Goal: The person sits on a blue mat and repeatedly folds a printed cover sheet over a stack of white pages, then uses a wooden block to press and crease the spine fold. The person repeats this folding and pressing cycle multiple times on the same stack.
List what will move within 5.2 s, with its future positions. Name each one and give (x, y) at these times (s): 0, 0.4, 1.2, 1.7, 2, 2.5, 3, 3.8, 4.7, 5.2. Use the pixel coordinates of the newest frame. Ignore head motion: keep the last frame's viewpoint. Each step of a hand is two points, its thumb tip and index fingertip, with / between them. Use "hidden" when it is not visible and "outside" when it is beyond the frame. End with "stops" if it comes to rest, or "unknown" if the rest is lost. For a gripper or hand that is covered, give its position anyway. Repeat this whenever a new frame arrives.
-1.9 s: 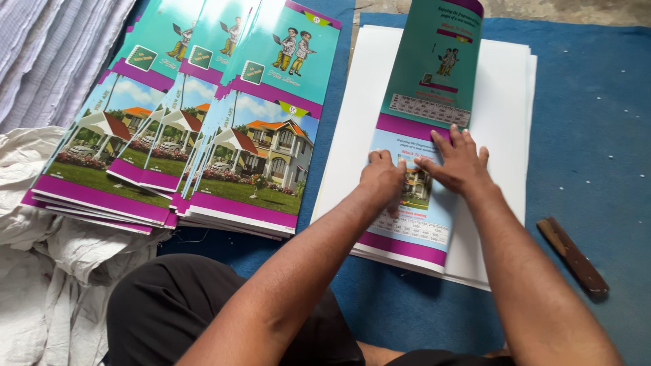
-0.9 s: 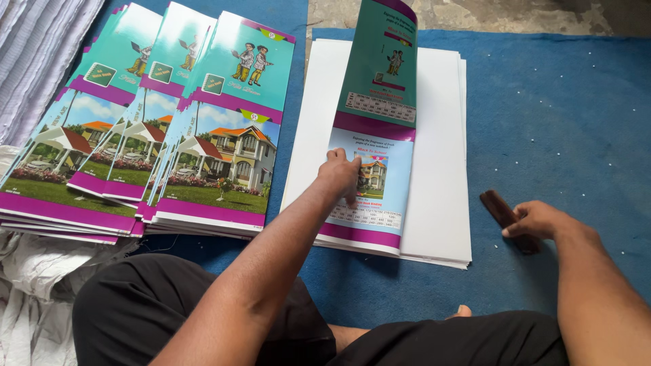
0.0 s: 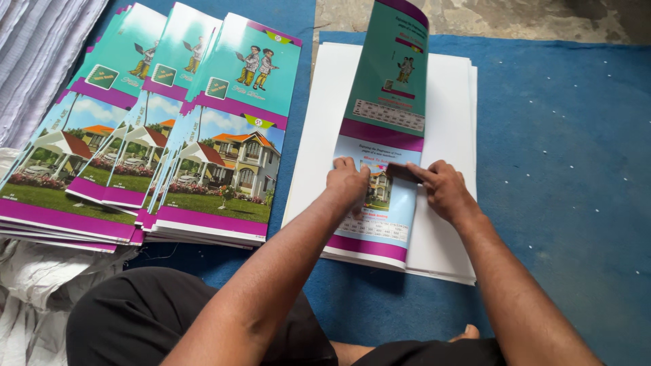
printed notebook cover sheet: (382, 134) (383, 138) (380, 144) (376, 144) (374, 139) (375, 143) (377, 143) (376, 145) (379, 148) (386, 152)
brown wooden block: (407, 174) (412, 140) (418, 96) (426, 71) (428, 63) (415, 97) (409, 136) (398, 208) (402, 261) (495, 222)
left hand: (356, 217)/(364, 165) (357, 213)/(365, 166) (349, 213)/(360, 166) (350, 201)/(356, 168) (347, 198)/(354, 167) (348, 218)/(356, 165) (349, 211)/(359, 163) (351, 213)/(361, 165) (355, 211)/(360, 184) (424, 242)/(401, 188)
right hand: (427, 185)/(407, 168) (433, 157)/(416, 139) (431, 113)/(424, 92) (433, 91)/(438, 68) (435, 85)/(441, 62) (429, 113)/(422, 91) (422, 149)/(411, 126) (415, 213)/(394, 200) (428, 263)/(401, 248) (490, 224)/(486, 203)

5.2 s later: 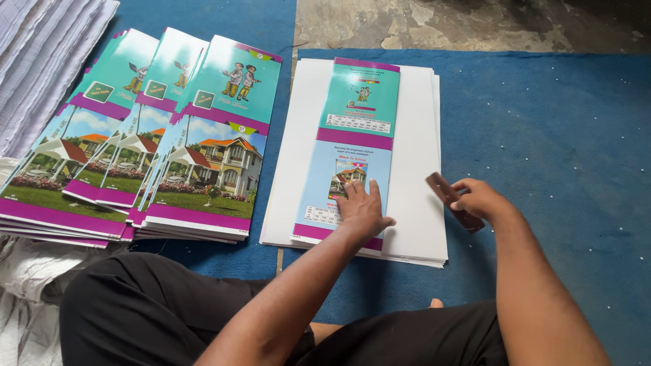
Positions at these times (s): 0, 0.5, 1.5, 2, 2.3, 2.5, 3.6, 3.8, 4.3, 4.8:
printed notebook cover sheet: (354, 144) (347, 145) (309, 81) (248, 126) (235, 133) (236, 134) (232, 126) stops
brown wooden block: (454, 201) (484, 216) (494, 216) stops
printed cover sheet with white back: hidden (366, 163) (366, 163) (366, 163) (366, 163) (366, 163) (369, 150) (376, 153) (381, 148) (384, 133)
left hand: (393, 224)/(370, 177) (373, 215)/(361, 180) (286, 151)/(262, 113) (205, 162)/(187, 141) (190, 170)/(174, 153) (194, 176)/(170, 149) (284, 192)/(277, 176) (294, 193)/(287, 174) (316, 194)/(310, 173) (313, 189)/(322, 171)
right hand: (452, 206)/(449, 189) (486, 214)/(496, 213) (418, 213)/(444, 207) (419, 213)/(447, 210) (412, 211)/(447, 210) (411, 210)/(445, 211) (439, 185)/(452, 169) (448, 178)/(454, 170) (415, 153)/(431, 143) (367, 162)/(368, 142)

